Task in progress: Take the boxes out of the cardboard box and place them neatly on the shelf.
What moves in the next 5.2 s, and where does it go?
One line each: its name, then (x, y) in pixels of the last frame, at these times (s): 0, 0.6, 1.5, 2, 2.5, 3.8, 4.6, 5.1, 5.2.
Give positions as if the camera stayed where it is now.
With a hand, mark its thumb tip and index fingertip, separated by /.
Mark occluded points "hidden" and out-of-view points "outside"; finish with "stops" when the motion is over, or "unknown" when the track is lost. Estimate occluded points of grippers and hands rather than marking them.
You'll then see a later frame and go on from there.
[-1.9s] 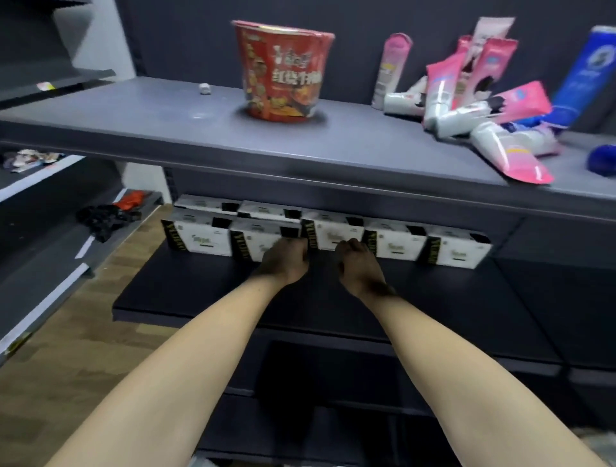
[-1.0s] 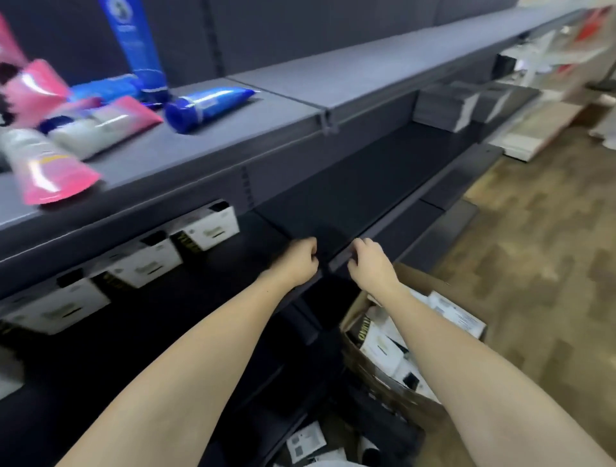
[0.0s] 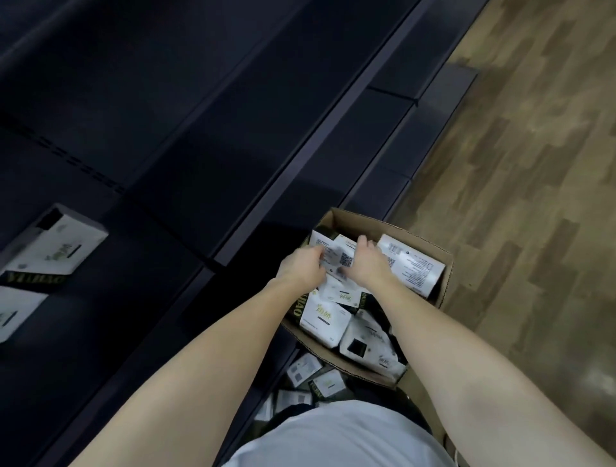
white and black tissue pack: (337, 255) (339, 258) (191, 225) outside outside outside outside outside outside
left hand: (320, 263)/(322, 258) (319, 274)/(318, 237) (181, 257)/(150, 204) outside outside outside outside outside outside
right hand: (340, 267)/(360, 243) (355, 273)/(352, 239) (225, 237)/(220, 202) (59, 343)/(43, 320) outside outside outside outside outside

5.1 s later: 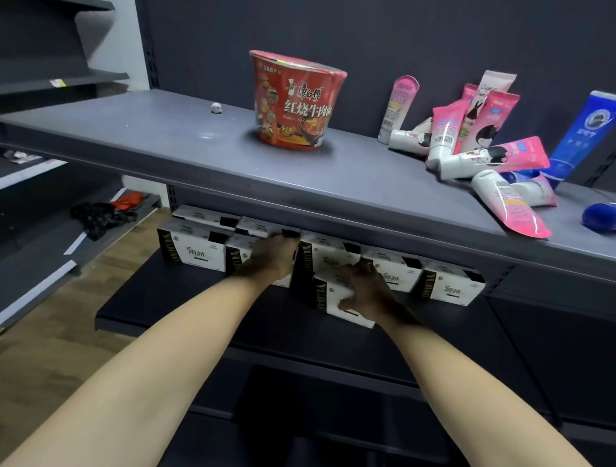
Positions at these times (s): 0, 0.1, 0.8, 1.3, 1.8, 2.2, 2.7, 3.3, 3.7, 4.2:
white and black tissue pack: (342, 299) (336, 288) (321, 268) (326, 272) stops
left hand: (291, 260)/(296, 246) (278, 256)/(285, 245) (268, 266)/(279, 249) (316, 265)/(330, 242) (499, 357)/(508, 352) outside outside outside outside outside
right hand: (340, 307)/(341, 271) (333, 298)/(335, 264) (334, 284)/(327, 261) (367, 289)/(365, 265) (566, 416)/(571, 402) outside outside outside outside outside

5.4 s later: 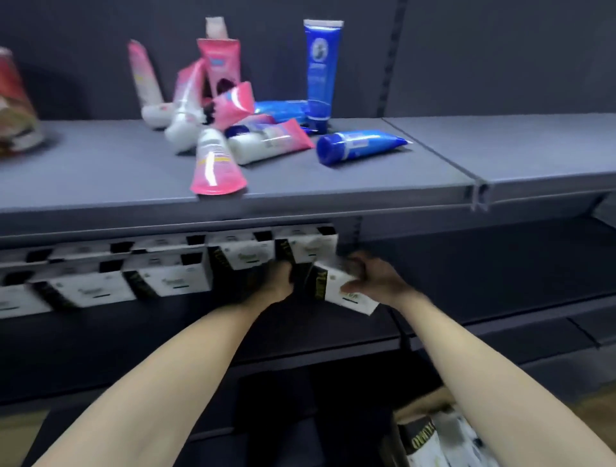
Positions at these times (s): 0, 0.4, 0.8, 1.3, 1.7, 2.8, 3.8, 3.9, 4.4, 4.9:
white and black tissue pack: (344, 287) (269, 273) (250, 266) (251, 265) (246, 267) stops
white and black tissue pack: hidden hidden hidden hidden hidden (456, 442) (521, 412) (520, 403) (444, 314) (320, 288)
left hand: (292, 279)/(289, 280) (210, 288)/(205, 285) (193, 287)/(189, 285) (231, 287)/(230, 289) (355, 313)/(356, 315) (465, 424)/(463, 419) (520, 418)/(528, 387) (523, 410)/(522, 376) (443, 302)/(426, 281) (326, 288)/(322, 233)
right hand: (340, 289)/(344, 260) (264, 281)/(259, 251) (245, 270)/(239, 246) (264, 280)/(261, 247) (409, 325)/(417, 304) outside/(462, 416) (544, 430)/(537, 390) (549, 425)/(546, 387) (461, 341)/(461, 305) (342, 298)/(344, 269)

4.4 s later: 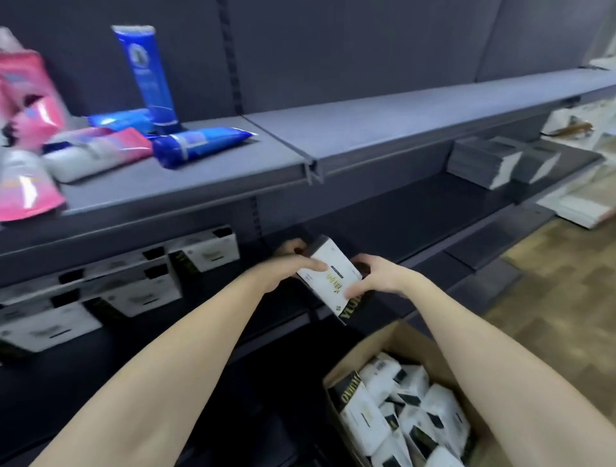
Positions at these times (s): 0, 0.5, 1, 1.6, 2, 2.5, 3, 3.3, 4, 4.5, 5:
white and black tissue pack: (334, 279) (216, 289) (218, 289) (207, 273) (206, 268) (214, 265) stops
white and black tissue pack: (359, 412) (359, 412) (359, 412) (359, 412) (359, 412) (359, 412) (359, 412) (359, 412) (356, 413) (367, 350) (220, 330)
left hand: (325, 269)/(313, 255) (218, 286)/(206, 235) (157, 309)/(149, 297) (161, 310)/(156, 311) (163, 301)/(160, 302) (245, 287)/(243, 290) (380, 322)/(381, 319) (379, 357)/(378, 355) (351, 369)/(350, 363) (335, 345)/(340, 309) (175, 361)/(185, 313)
right hand: (345, 297)/(346, 268) (237, 291)/(237, 264) (220, 298)/(242, 258) (204, 281)/(192, 252) (211, 277)/(196, 254) (282, 271)/(280, 255) (419, 337)/(421, 330) (385, 397)/(389, 388) (348, 417)/(370, 390) (354, 368)/(377, 341) (174, 378)/(197, 318)

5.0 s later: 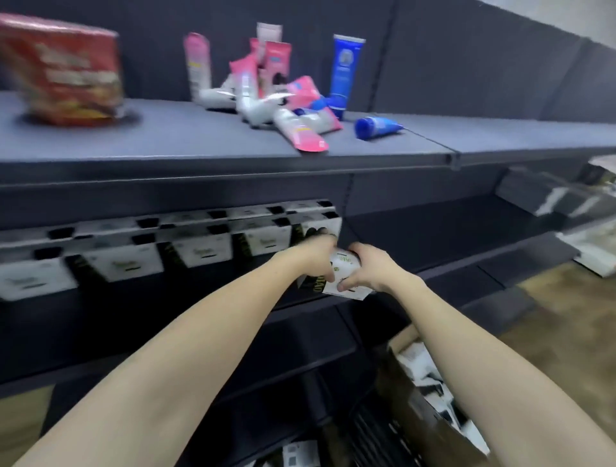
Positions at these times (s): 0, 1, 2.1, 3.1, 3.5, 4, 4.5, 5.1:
white and black tissue pack: (342, 274) (86, 313) (14, 288) (20, 289) stops
left hand: (332, 282)/(334, 252) (82, 323)/(88, 277) (7, 294)/(35, 255) (202, 272)/(209, 260) (358, 278)/(356, 272) (458, 343)/(454, 336) (449, 369)/(443, 365) (438, 357)/(435, 353)
right hand: (337, 291)/(342, 257) (150, 307)/(150, 281) (93, 298)/(90, 274) (234, 280)/(238, 266) (387, 295)/(391, 285) (476, 375)/(479, 368) (437, 399)/(451, 395) (445, 390)/(443, 380)

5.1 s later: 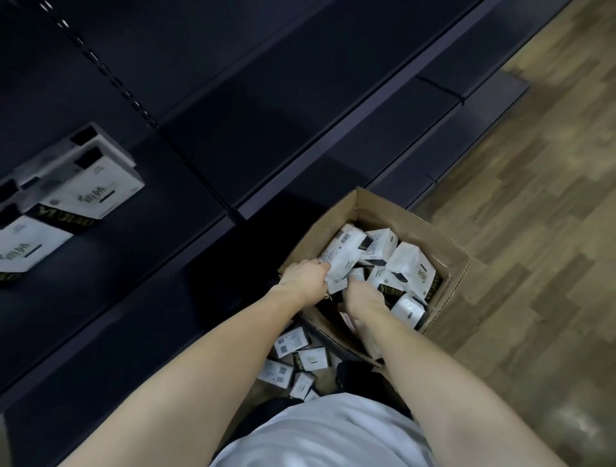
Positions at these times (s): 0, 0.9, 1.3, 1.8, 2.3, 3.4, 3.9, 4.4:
white and black tissue pack: (358, 323) (309, 181) (181, 185) (10, 272) outside outside outside hidden
left hand: (323, 280)/(325, 270) (300, 208)/(285, 179) (187, 193)/(158, 153) (18, 275)/outside outside outside outside (249, 241)/(248, 238)
right hand: (348, 301)/(351, 285) (319, 148)/(321, 162) (247, 138)/(263, 154) (60, 264)/(28, 196) outside outside (51, 279)/(39, 247) (305, 235)/(311, 220)

